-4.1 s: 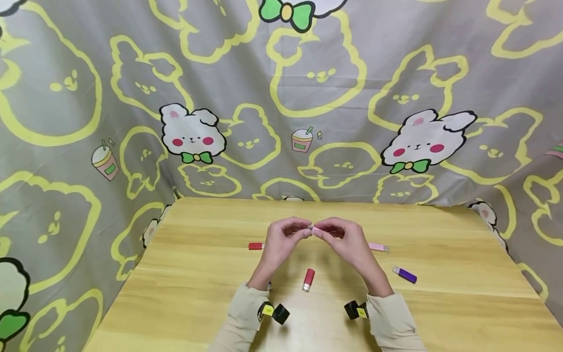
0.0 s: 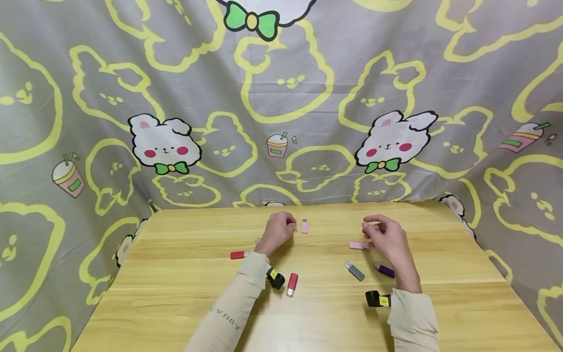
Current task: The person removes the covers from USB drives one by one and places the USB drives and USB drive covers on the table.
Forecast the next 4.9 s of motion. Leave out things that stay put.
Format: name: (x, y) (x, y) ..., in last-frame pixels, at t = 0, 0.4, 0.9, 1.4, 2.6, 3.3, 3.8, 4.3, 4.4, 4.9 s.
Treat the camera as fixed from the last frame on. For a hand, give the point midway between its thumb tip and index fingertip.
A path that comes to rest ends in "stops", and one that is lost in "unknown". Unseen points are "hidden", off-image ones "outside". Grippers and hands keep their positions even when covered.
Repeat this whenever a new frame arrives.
purple USB drive: (385, 271) (385, 271) (385, 271) (384, 271) (321, 243) (304, 245) stops
clear USB drive cover: (376, 266) (376, 266) (376, 266) (375, 266) (315, 239) (297, 242) stops
left hand: (295, 226) (284, 219) (257, 224) (253, 226) (284, 236) (300, 243) stops
right hand: (366, 223) (368, 227) (380, 258) (383, 271) (319, 245) (302, 246) (301, 249) (300, 249) (301, 249) (306, 251)

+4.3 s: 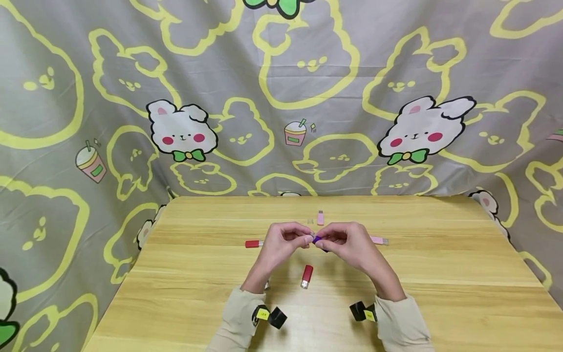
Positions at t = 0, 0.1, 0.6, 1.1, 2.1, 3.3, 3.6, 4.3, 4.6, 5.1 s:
purple USB drive: (319, 241) (319, 240) (323, 242) (336, 235) (340, 220) stops
clear USB drive cover: (312, 236) (312, 236) (314, 237) (295, 225) (300, 231) (334, 223) stops
left hand: (314, 238) (314, 237) (313, 235) (296, 226) (303, 231) (337, 222) (336, 221) (294, 211) (271, 215) (274, 219)
right hand: (317, 244) (317, 244) (322, 245) (334, 235) (343, 218) (386, 238) (389, 237) (373, 241) (372, 243) (371, 235)

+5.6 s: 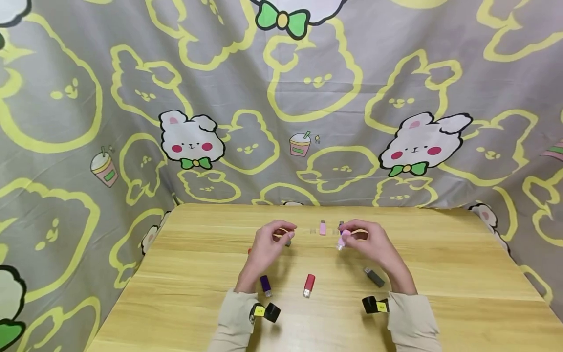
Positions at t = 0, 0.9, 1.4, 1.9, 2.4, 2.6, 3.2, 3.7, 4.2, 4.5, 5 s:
pink USB drive: (344, 238) (321, 244) (321, 246) (320, 247) (320, 248) (320, 247) (322, 249) (323, 249) (334, 249) (326, 240) (307, 229)
clear USB drive cover: (340, 246) (315, 241) (315, 243) (314, 243) (314, 244) (313, 245) (314, 245) (315, 245) (298, 234) (300, 234) (292, 235)
left hand: (296, 232) (315, 242) (316, 244) (315, 245) (315, 246) (315, 246) (317, 246) (317, 246) (302, 234) (302, 235) (293, 235)
right hand: (342, 235) (321, 245) (319, 248) (318, 249) (318, 250) (318, 251) (320, 252) (322, 253) (331, 252) (324, 241) (307, 223)

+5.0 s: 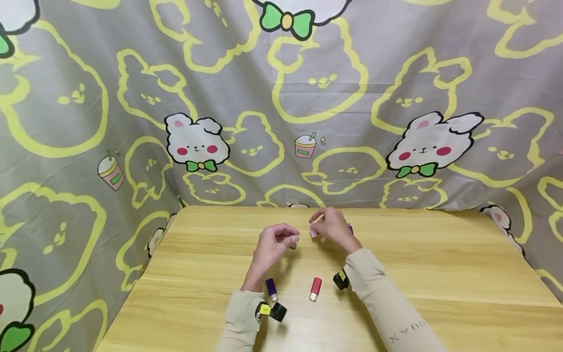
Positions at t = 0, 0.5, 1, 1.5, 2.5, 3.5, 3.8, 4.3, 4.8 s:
gray USB drive: hidden hidden hidden (384, 283) (384, 283) (361, 258) (343, 249) (332, 249) (331, 251)
clear USB drive cover: hidden hidden hidden hidden (377, 275) (354, 254) (336, 242) (325, 245) (324, 245)
left hand: (299, 238) (293, 237) (295, 231) (301, 233) (293, 223) (311, 237) (322, 242) (329, 246) (327, 247)
right hand: (313, 225) (311, 230) (312, 221) (357, 231) (388, 271) (362, 263) (344, 252) (332, 254) (331, 255)

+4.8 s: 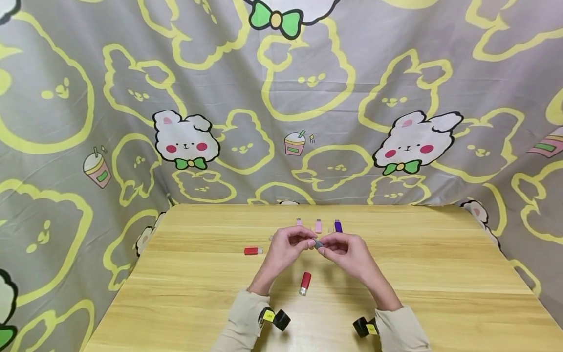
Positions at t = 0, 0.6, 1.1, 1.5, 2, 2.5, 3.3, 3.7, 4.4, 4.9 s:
gray USB drive: (320, 245) (320, 245) (320, 244) (323, 246) (331, 241) (357, 228) stops
clear USB drive cover: (313, 241) (313, 240) (313, 239) (302, 229) (296, 228) (299, 232) (329, 223) (349, 227) stops
left hand: (316, 242) (316, 243) (316, 241) (304, 232) (297, 230) (300, 233) (330, 224) (350, 225) (353, 227) (336, 213)
right hand: (320, 250) (321, 250) (321, 249) (326, 251) (334, 245) (360, 228) (369, 224) (393, 231) (398, 231) (380, 224)

